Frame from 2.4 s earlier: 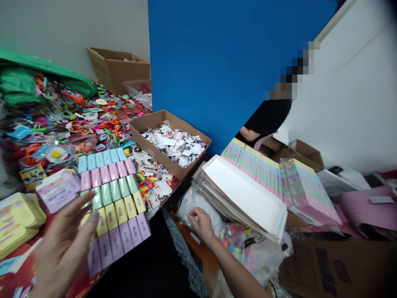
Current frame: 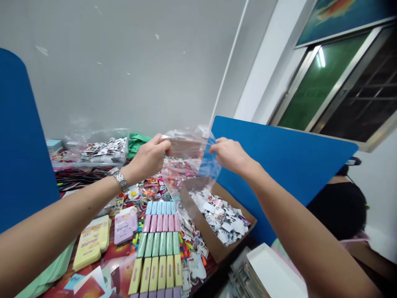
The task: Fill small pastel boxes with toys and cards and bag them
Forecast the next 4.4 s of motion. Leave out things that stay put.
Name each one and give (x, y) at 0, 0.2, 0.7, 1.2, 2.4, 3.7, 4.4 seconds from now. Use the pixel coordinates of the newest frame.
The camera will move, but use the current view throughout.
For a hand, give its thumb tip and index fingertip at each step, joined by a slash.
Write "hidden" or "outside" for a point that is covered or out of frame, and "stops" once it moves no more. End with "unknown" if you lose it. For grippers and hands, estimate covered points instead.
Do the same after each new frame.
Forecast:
clear plastic bag: (188, 160) (178, 153) (164, 181) (160, 187) (165, 188) (165, 187) (164, 192)
white tray filled with pastel boxes: (158, 248) (158, 248) (158, 248) (158, 248) (163, 255) (159, 262) (159, 267)
left hand: (158, 152)/(169, 154) (150, 150)/(163, 139) (148, 186)/(152, 177) (146, 201)/(150, 194) (152, 209)/(150, 208) (146, 206)/(148, 206) (140, 226)/(148, 222)
right hand: (220, 153)/(210, 155) (210, 149)/(200, 138) (186, 183)/(180, 175) (176, 201)/(173, 190) (178, 197)/(175, 205) (181, 218)/(174, 213) (184, 222)/(181, 220)

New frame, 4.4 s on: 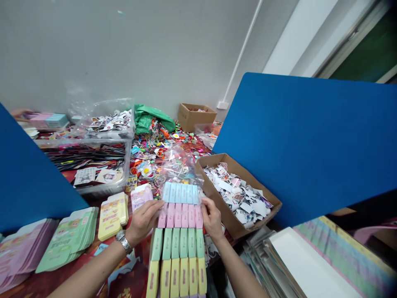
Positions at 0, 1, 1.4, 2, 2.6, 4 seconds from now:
clear plastic bag: (180, 174) (180, 207) (178, 222) (175, 243) (189, 149) (185, 185)
white tray filled with pastel boxes: (179, 243) (179, 246) (179, 246) (176, 244) (186, 161) (182, 192)
left hand: (157, 210)/(164, 205) (140, 262)/(152, 252) unknown
right hand: (203, 205)/(200, 203) (207, 251)/(202, 253) unknown

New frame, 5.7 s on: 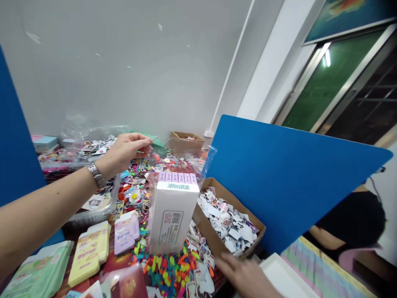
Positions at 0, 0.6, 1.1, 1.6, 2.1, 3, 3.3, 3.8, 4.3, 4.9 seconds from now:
clear plastic bag: (176, 200) (173, 201) (170, 202) (165, 210) (167, 210) (169, 210) (170, 212) (173, 211) stops
left hand: (154, 141)/(150, 144) (137, 143)/(138, 139) (167, 201)/(178, 190) (168, 190)/(168, 188) (159, 189)/(153, 174) (148, 196)/(149, 194) (171, 189)/(176, 176) (171, 197)/(173, 178) (170, 198)/(173, 180) (172, 197)/(167, 175)
right hand: (223, 250)/(212, 247) (179, 138)/(183, 140) (175, 146)/(183, 149) (170, 187)/(174, 192) (169, 197)/(173, 201) (168, 200)/(171, 202) (167, 200)/(170, 201) (204, 191)/(205, 179) (205, 199)/(204, 196) (193, 189)/(189, 186)

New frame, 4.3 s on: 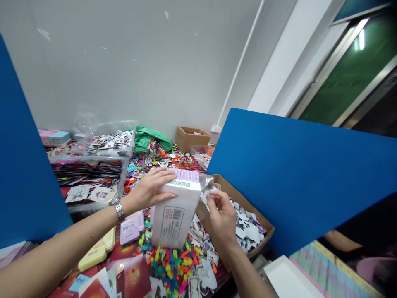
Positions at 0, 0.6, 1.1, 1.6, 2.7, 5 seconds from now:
empty white cardboard tray: (288, 280) hidden hidden hidden hidden outside
left hand: (173, 195)/(177, 177) (174, 194)/(170, 171) (175, 199)/(162, 167) unknown
right hand: (209, 197)/(209, 194) (197, 187)/(193, 183) unknown

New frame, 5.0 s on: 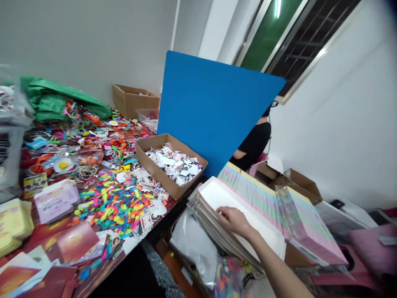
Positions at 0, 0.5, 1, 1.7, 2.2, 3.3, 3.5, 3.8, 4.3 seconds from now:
empty white cardboard tray: (243, 217) (196, 203) outside hidden hidden hidden hidden hidden hidden
right hand: (220, 214)/(219, 214) (181, 229)/(177, 217) outside unknown

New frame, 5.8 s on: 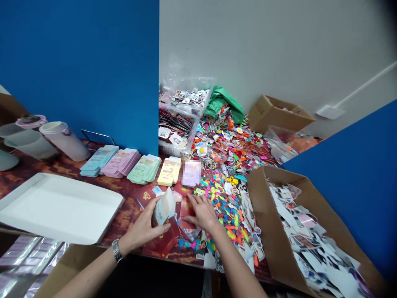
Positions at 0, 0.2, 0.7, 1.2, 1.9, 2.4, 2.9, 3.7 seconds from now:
small pastel blue box: (164, 208) (161, 205) (163, 208) (171, 212) (177, 215) (177, 216) (186, 218) (193, 230)
dark red card: (188, 213) (187, 214) (178, 206) hidden hidden hidden hidden hidden
left hand: (168, 222)/(164, 196) (166, 220)/(162, 197) (166, 217)/(162, 200) (173, 221)/(169, 199) (177, 223)/(173, 201) (179, 225)/(175, 202) (183, 226)/(183, 203) (185, 238)/(191, 213)
right hand: (185, 219)/(188, 194) (186, 212)/(184, 199) (190, 206)/(184, 200) (223, 195)/(218, 189) (228, 198)/(225, 199) (219, 225)/(218, 216) (220, 219)/(218, 217) (229, 227)/(226, 226)

